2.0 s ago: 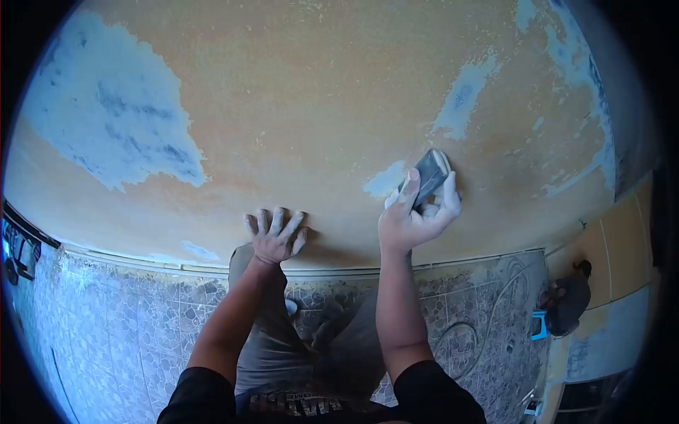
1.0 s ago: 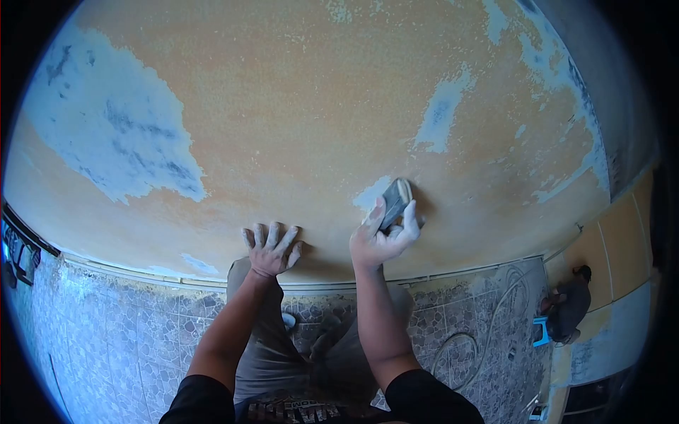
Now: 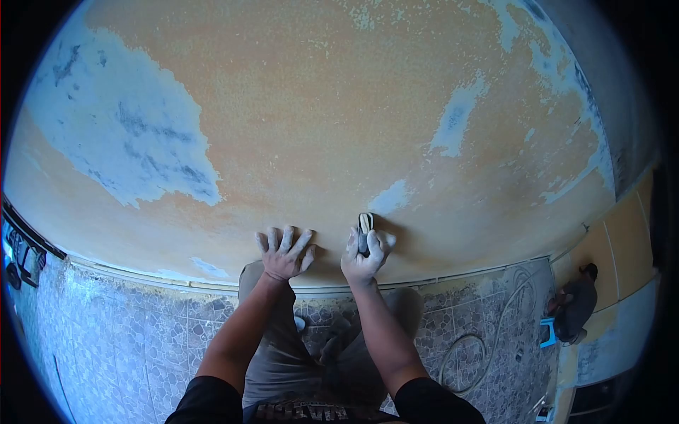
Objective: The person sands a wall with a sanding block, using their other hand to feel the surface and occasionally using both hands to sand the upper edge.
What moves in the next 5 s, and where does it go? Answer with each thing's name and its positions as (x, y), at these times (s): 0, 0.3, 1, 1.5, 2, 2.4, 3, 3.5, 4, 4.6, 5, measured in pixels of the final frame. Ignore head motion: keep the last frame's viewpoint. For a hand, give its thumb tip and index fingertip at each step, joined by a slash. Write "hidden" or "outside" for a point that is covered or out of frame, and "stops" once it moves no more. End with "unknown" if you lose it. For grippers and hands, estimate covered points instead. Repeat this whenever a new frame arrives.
sanding block wrapped in dark sandpaper: (365, 233) (396, 198) (387, 213) (432, 229) (440, 236) (439, 235) (406, 229) (387, 242) (390, 253) (396, 250) (412, 223)
left hand: (310, 246)/(309, 228) (310, 247)/(308, 229) (309, 248)/(307, 229) (298, 229)/(285, 185) (367, 227)/(379, 172) (324, 223)/(365, 204) (324, 171)/(343, 113) (364, 303)/(376, 258) (356, 309)/(357, 260) (365, 312)/(368, 254) (309, 222)/(326, 174)
right hand: (355, 228)/(374, 228) (374, 197)/(407, 191) (373, 212)/(403, 202) (424, 229)/(453, 225) (454, 228)/(463, 221) (442, 233)/(463, 220) (428, 221)/(435, 202) (403, 241)/(405, 209) (417, 256)/(425, 219) (416, 245)/(409, 211) (400, 223)/(428, 219)

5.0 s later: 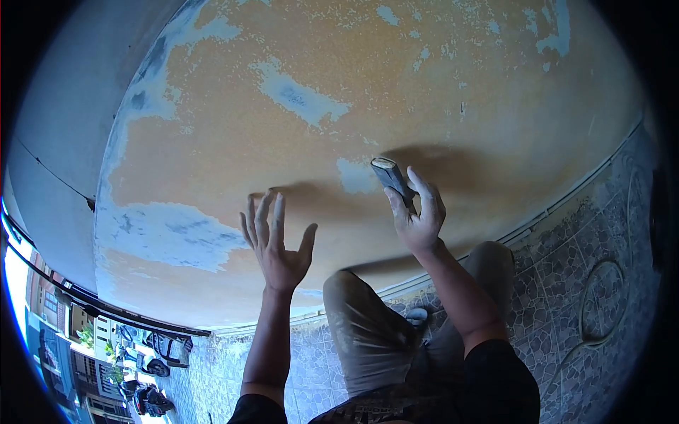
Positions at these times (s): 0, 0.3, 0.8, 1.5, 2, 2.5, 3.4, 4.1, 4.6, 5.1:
sanding block wrapped in dark sandpaper: (396, 184) (416, 167) (380, 173) (389, 198) (403, 208) (395, 299) (194, 102) (225, 77) (184, 37) (195, 46)
left hand: (313, 230)/(283, 195) (307, 215)/(276, 195) (348, 259)/(330, 245) (352, 256)/(338, 243) (387, 261)/(359, 242) (375, 280)/(389, 268) (206, 104)/(164, 91) (240, 64)/(213, 63) (197, 40)/(180, 54) (209, 61)/(192, 67)
right hand: (389, 190)/(406, 171) (411, 174)/(430, 159) (375, 185)/(382, 170) (387, 199)/(391, 191) (401, 217)/(412, 205) (399, 287)/(384, 290) outside outside outside outside

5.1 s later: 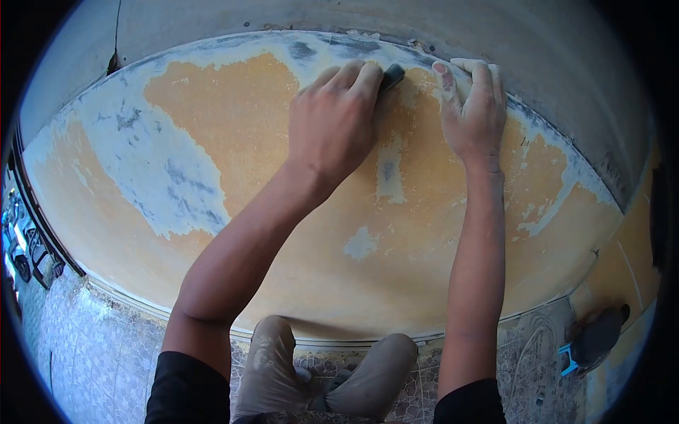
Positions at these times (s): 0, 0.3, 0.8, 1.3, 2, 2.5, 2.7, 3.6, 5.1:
sanding block wrapped in dark sandpaper: (386, 82) (389, 135) (352, 85) (358, 85) (373, 146) (355, 53) (371, 131) (337, 59) (338, 68)
left hand: (379, 99)/(369, 89) (383, 146)/(377, 133) (373, 84)/(365, 82) (379, 105)/(401, 72) (381, 162)/(409, 147) (363, 77)/(383, 47) (372, 152)/(405, 141) (348, 81)/(360, 49) (350, 86)/(359, 54)
right hand: (431, 70)/(457, 66) (436, 71)/(457, 67) (437, 67)/(457, 66) (438, 68)/(458, 66) (437, 73)/(456, 65) (443, 75)/(454, 66) (438, 73)/(455, 65) stops

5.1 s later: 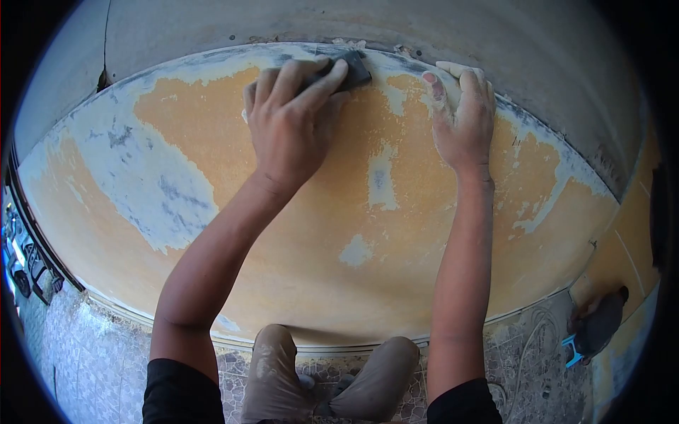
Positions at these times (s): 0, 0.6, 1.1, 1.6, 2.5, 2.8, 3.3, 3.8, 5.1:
sanding block wrapped in dark sandpaper: (324, 78) (361, 162) (321, 63) (370, 154) (266, 71) (295, 72) (344, 105) (326, 162) (350, 154)
left hand: (337, 96)/(345, 63) (365, 187)/(390, 178) (329, 85)/(338, 52) (377, 162)/(402, 144) (297, 98)/(298, 69) (314, 107)/(323, 77) (350, 111)/(359, 84) (328, 178)/(341, 156) (352, 159)/(371, 141)

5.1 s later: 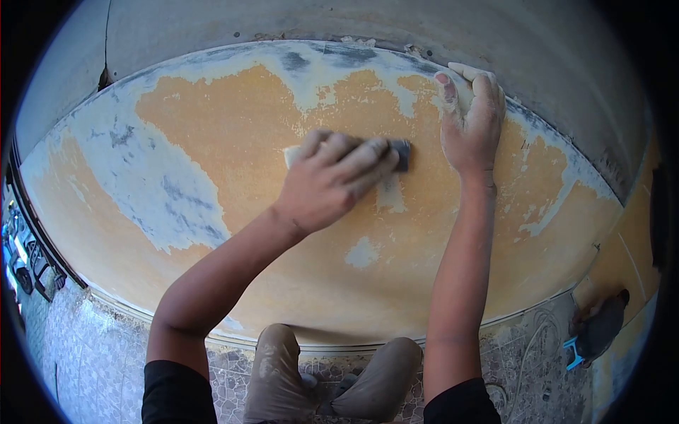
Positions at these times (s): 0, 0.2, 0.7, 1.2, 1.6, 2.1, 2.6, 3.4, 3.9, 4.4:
sanding block wrapped in dark sandpaper: (359, 156) (346, 140) (320, 100) (376, 175) (405, 230) (427, 226) (408, 81) (420, 80) (438, 96) (457, 136)
left hand: (361, 161)/(381, 143) (350, 168)/(375, 148) (342, 138)/(353, 107) (372, 186)/(388, 158) (384, 199)/(411, 204) (357, 198)/(346, 143) (336, 47)/(325, 24) (325, 43)/(304, 45) (332, 53)/(310, 42) (331, 57)/(312, 47)
right hand: (433, 78)/(452, 71) (437, 79)/(454, 70) (434, 79)/(452, 71) (435, 80)/(455, 69) (474, 188)/(413, 135) (413, 229)/(456, 168) (388, 80)/(410, 42) (392, 82)/(427, 62) (414, 107)/(442, 79) (419, 127)/(447, 105)

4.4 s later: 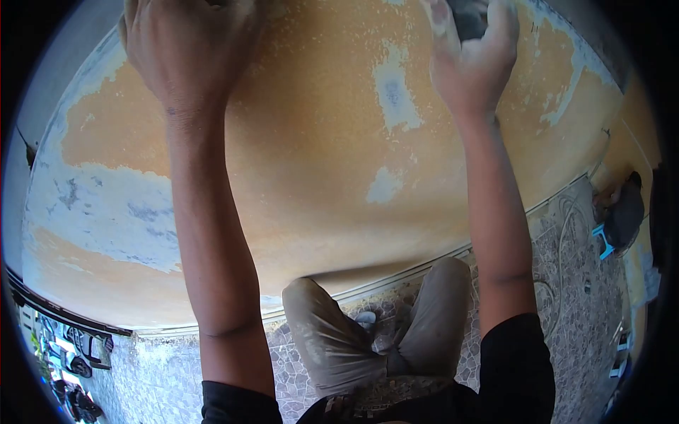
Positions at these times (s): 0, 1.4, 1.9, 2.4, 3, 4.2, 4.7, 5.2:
sanding block wrapped in dark sandpaper: (469, 19) (340, 86) (356, 73) (346, 118) (358, 36) (399, 147) (405, 152) (399, 159)
left hand: outside outside outside outside (192, 3)/outside outside outside outside
right hand: (414, 14)/outside (354, 87)/(329, 59) (360, 90)/(349, 48) (350, 125)/(331, 100) (347, 54)/(344, 15) (384, 148)/(416, 116) stops

